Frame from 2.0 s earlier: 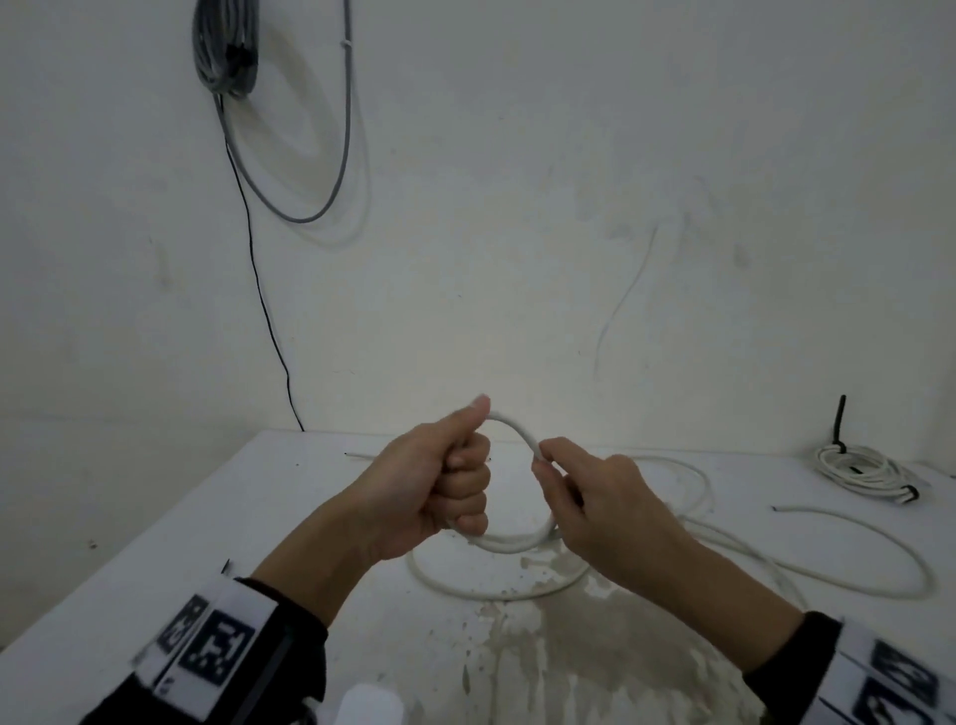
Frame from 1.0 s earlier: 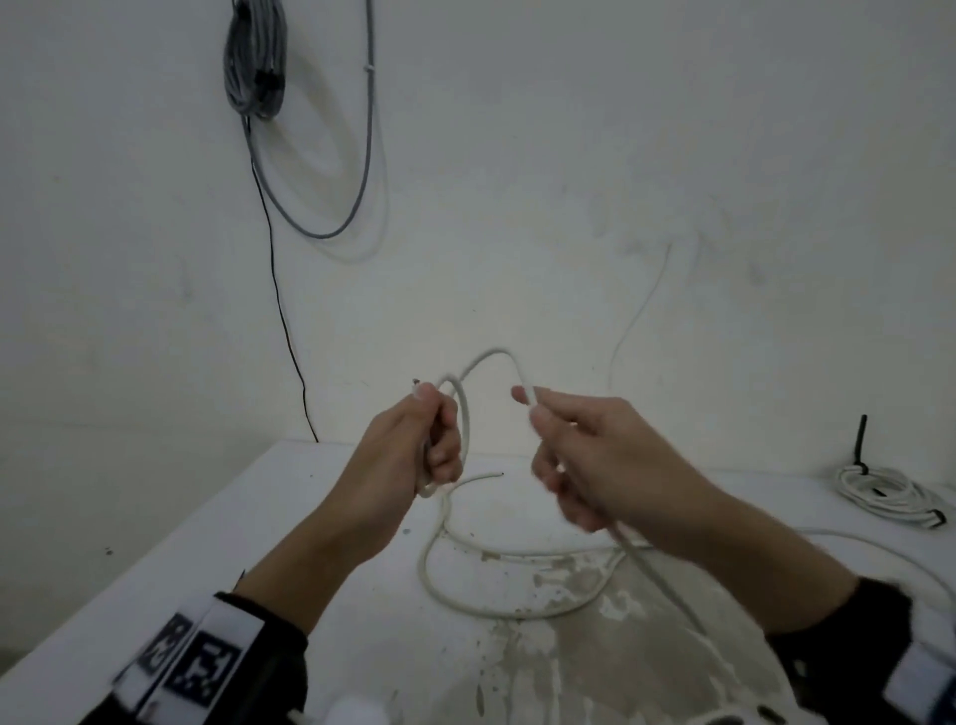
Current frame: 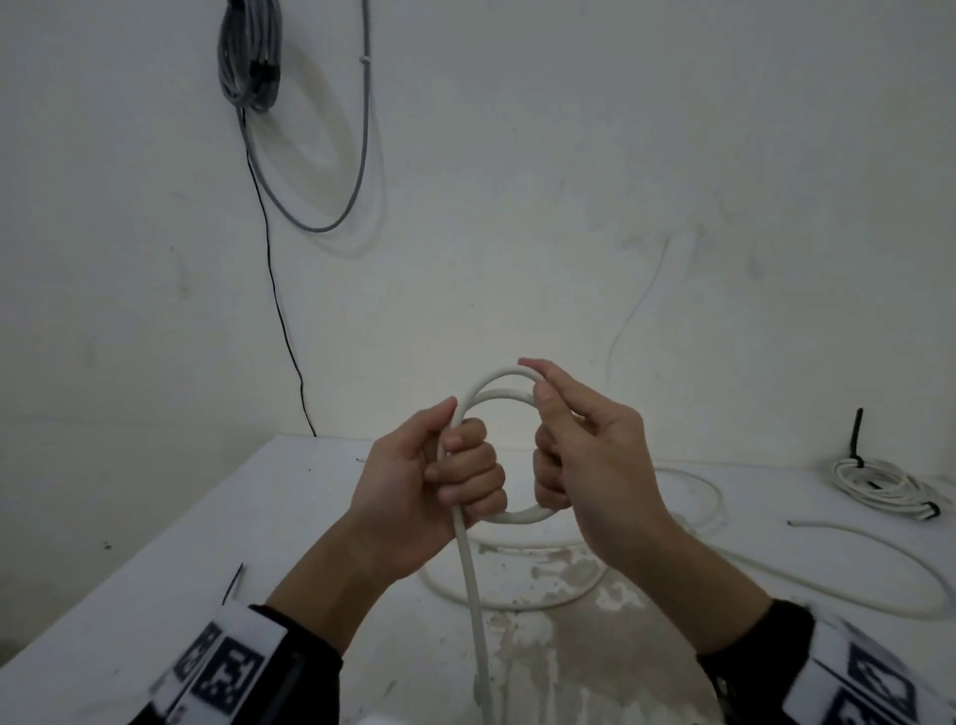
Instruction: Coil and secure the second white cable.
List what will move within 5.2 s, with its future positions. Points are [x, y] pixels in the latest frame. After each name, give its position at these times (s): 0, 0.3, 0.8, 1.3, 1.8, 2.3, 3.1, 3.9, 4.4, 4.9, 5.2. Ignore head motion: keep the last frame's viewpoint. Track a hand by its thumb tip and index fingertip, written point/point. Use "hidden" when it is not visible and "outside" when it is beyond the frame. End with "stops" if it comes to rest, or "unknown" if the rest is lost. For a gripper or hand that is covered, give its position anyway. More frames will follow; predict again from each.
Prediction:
white cable: [500, 456] [507, 452] [515, 446] [425, 365] [546, 451] [498, 467] [492, 473] [521, 546] [520, 538] [498, 549] [501, 559]
left hand: [468, 400]/[451, 447] [474, 384]/[486, 440] [500, 353]/[476, 413] [354, 291]/[359, 347] [507, 409]/[489, 456] [493, 380]/[529, 405] [438, 397]/[446, 461] [508, 427]/[522, 510] [514, 396]/[507, 499] [502, 386]/[500, 481] [504, 423]/[493, 462]
right hand: [536, 383]/[514, 357] [534, 385]/[508, 387] [537, 374]/[516, 405] [538, 489]/[595, 549] [560, 382]/[528, 394] [478, 443]/[463, 433] [547, 410]/[511, 473] [526, 445]/[484, 456] [519, 434]/[493, 488] [502, 486]/[471, 481] [504, 465]/[494, 507]

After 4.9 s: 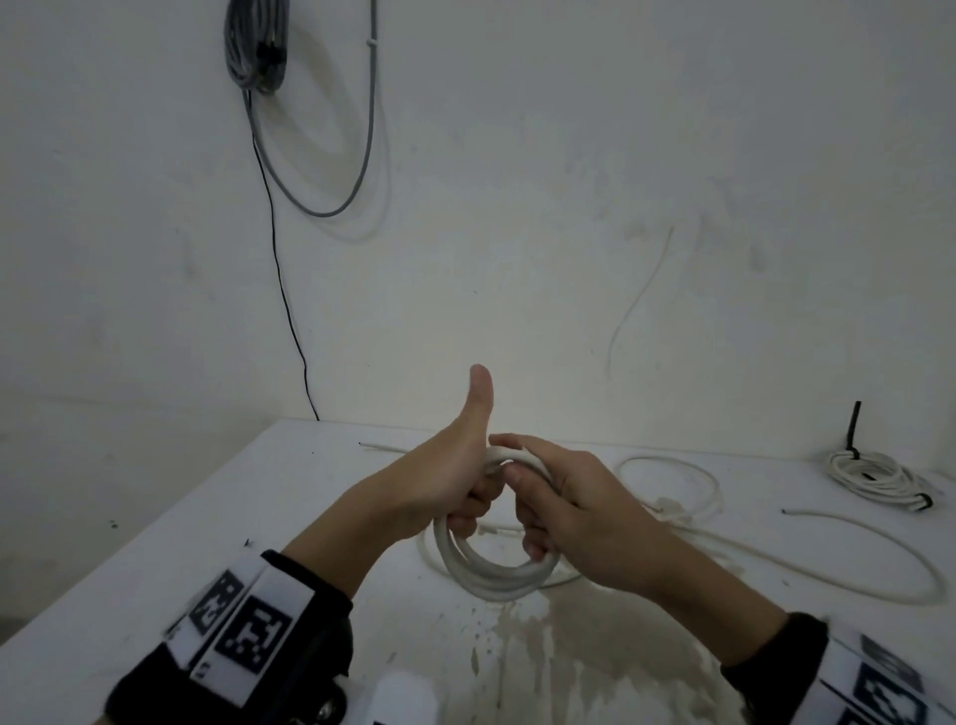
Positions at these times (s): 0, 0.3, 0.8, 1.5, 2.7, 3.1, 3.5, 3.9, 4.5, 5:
white cable: [497, 523] [500, 534] [552, 475] [547, 495] [505, 467] [515, 479] [510, 499] [503, 499] [388, 550] [218, 664]
left hand: [503, 366]/[500, 458] [504, 404]/[493, 442] [503, 385]/[560, 449] [522, 416]/[513, 486] [444, 379]/[457, 435] [491, 399]/[482, 455] [496, 419]/[489, 480] [474, 407]/[462, 472] [377, 458]/[395, 514] [227, 561]/[222, 619]
right hand: [502, 463]/[471, 458] [504, 443]/[493, 484] [578, 404]/[562, 427] [548, 424]/[532, 413] [544, 451]/[523, 429] [545, 421]/[532, 426] [525, 468]/[505, 452] [520, 454]/[487, 427] [396, 491]/[359, 492] [242, 584]/[224, 606]

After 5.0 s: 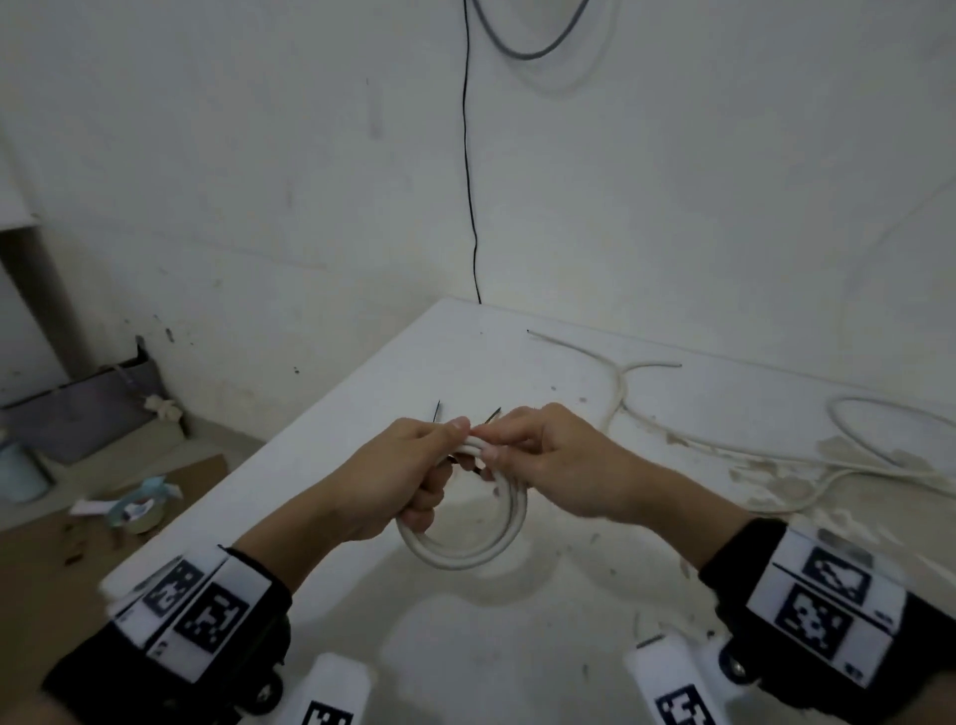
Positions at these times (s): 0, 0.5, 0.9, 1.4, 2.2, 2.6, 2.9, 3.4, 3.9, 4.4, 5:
white cable: [463, 505] [425, 495] [563, 434] [692, 403] [717, 420] [717, 406] [711, 398] [707, 392] [696, 412] [709, 411] [708, 418]
black zip tie: [491, 417] [484, 426] [570, 372] [679, 360] [709, 387] [705, 376] [730, 350] [716, 347] [700, 380] [707, 373] [689, 367]
left hand: [465, 415]/[467, 466] [421, 407]/[428, 459] [546, 364]/[567, 399] [715, 381]/[688, 378] [733, 355]/[679, 396] [684, 332]/[683, 351] [689, 329]/[683, 352] [682, 326]/[677, 349] [685, 305]/[706, 326] [695, 306]/[714, 324] [686, 314]/[682, 351]
right hand: [481, 439]/[462, 455] [508, 451]/[522, 467] [587, 399]/[569, 393] [690, 424]/[677, 432] [712, 379]/[686, 343] [718, 371]/[700, 313] [714, 370]/[705, 299] [708, 350]/[685, 330] [696, 368]/[666, 356] [705, 388]/[714, 315] [697, 362]/[690, 345]

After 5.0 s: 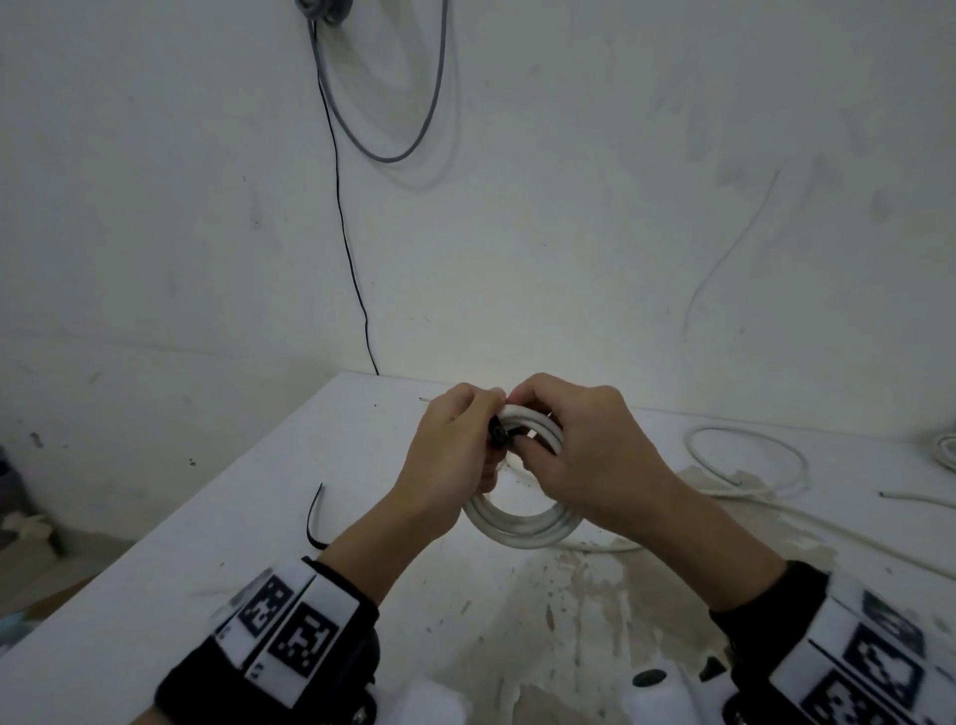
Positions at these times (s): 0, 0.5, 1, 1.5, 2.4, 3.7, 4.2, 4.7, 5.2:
white cable: [521, 478] [537, 472] [555, 491] [558, 478] [547, 487] [541, 497] [562, 445] [567, 425] [578, 431]
black zip tie: [505, 433] [538, 460] [566, 474] [558, 445] [540, 458] [544, 483] [580, 403] [587, 373] [575, 390]
left hand: [497, 387]/[491, 421] [533, 389]/[528, 382] [550, 429]/[567, 447] [541, 410]/[554, 408] [522, 425]/[536, 423] [520, 436]/[540, 437] [526, 375]/[553, 376] [532, 348]/[566, 367] [534, 340]/[559, 369]
right hand: [507, 429]/[500, 414] [516, 438]/[509, 415] [544, 458]/[547, 405] [537, 479]/[575, 308] [529, 479]/[546, 499] [560, 490]/[534, 491] [590, 404]/[568, 401] [602, 368]/[573, 365] [604, 381]/[603, 439]

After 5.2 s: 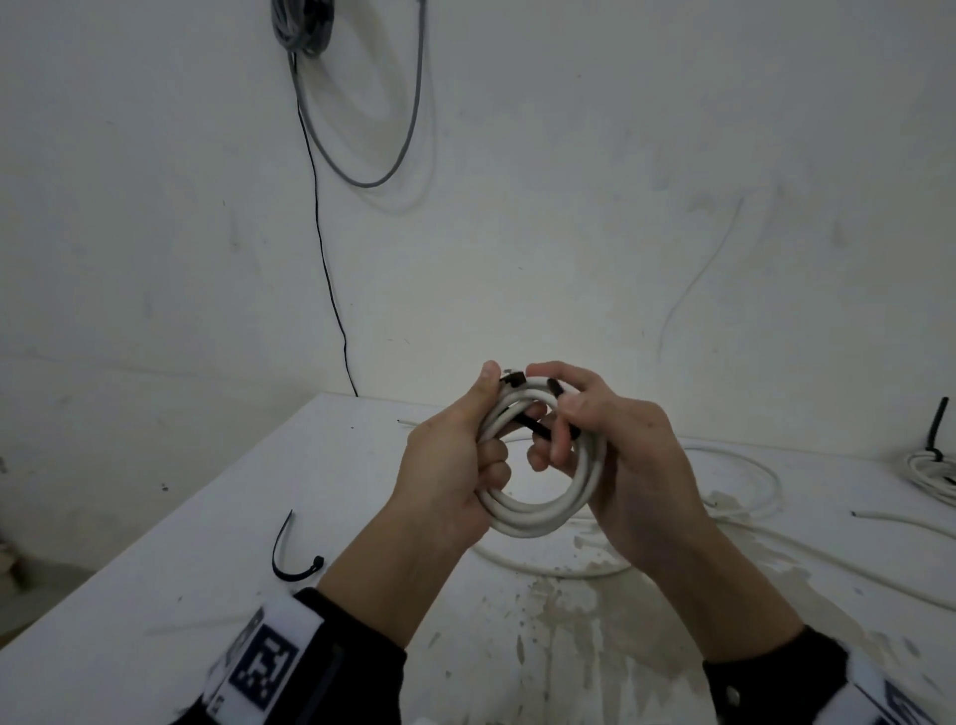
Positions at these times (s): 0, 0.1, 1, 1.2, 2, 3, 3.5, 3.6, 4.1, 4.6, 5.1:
white cable: [538, 457] [537, 456] [535, 459] [534, 462] [541, 485] [548, 479] [548, 488] [545, 489] [554, 488] stops
black zip tie: [535, 416] [533, 411] [527, 370] [525, 374] [532, 400] [537, 397] [546, 410] [543, 414] [575, 401] [574, 401] [559, 391]
left hand: [497, 365]/[521, 394] [498, 359]/[521, 392] [504, 352]/[530, 381] [511, 364]/[529, 385] [540, 387]/[548, 411] [528, 380]/[544, 408] [543, 400]/[551, 421] [541, 406]/[542, 424] [537, 394]/[535, 426] [571, 418]/[548, 425] [570, 417]/[571, 367]
right hand: [561, 407]/[559, 466] [552, 413]/[557, 466] [544, 384]/[541, 446] [541, 391]/[548, 459] [530, 403]/[550, 478] [520, 411]/[543, 379] [525, 422]/[539, 379] [519, 426]/[534, 391] [551, 401]/[548, 392] [566, 375]/[547, 383] [562, 397]/[546, 385]

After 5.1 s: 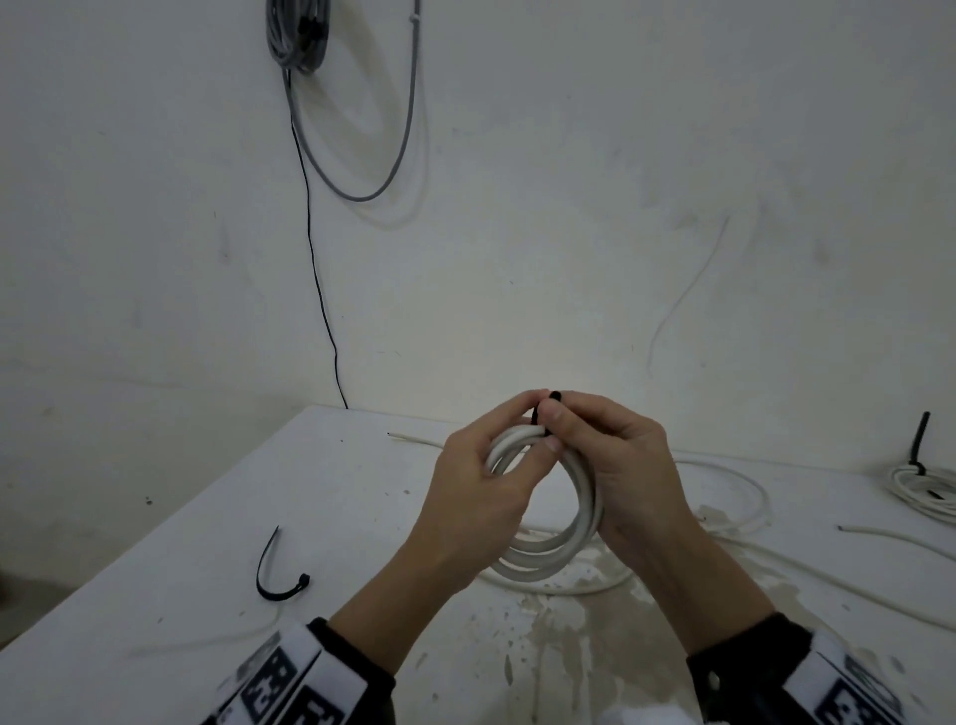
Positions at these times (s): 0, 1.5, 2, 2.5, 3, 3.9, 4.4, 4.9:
white cable: [541, 501] [500, 464] [509, 467] [519, 472] [500, 468] [521, 479] [532, 507] [533, 505]
black zip tie: [547, 410] [459, 375] [478, 377] [509, 373] [497, 368] [522, 370] [562, 398] [565, 412]
left hand: [557, 435]/[559, 386] [451, 387]/[474, 385] [474, 389]/[501, 388] [500, 406]/[525, 384] [491, 404]/[510, 381] [520, 417]/[540, 394] [541, 446]/[558, 443] [544, 428]/[560, 444]
right hand: [549, 416]/[534, 403] [575, 463]/[546, 466] [556, 453]/[520, 448] [552, 449]/[545, 450] [543, 425]/[508, 412] [546, 416]/[521, 414] [531, 416]/[512, 414] [551, 399]/[539, 410]

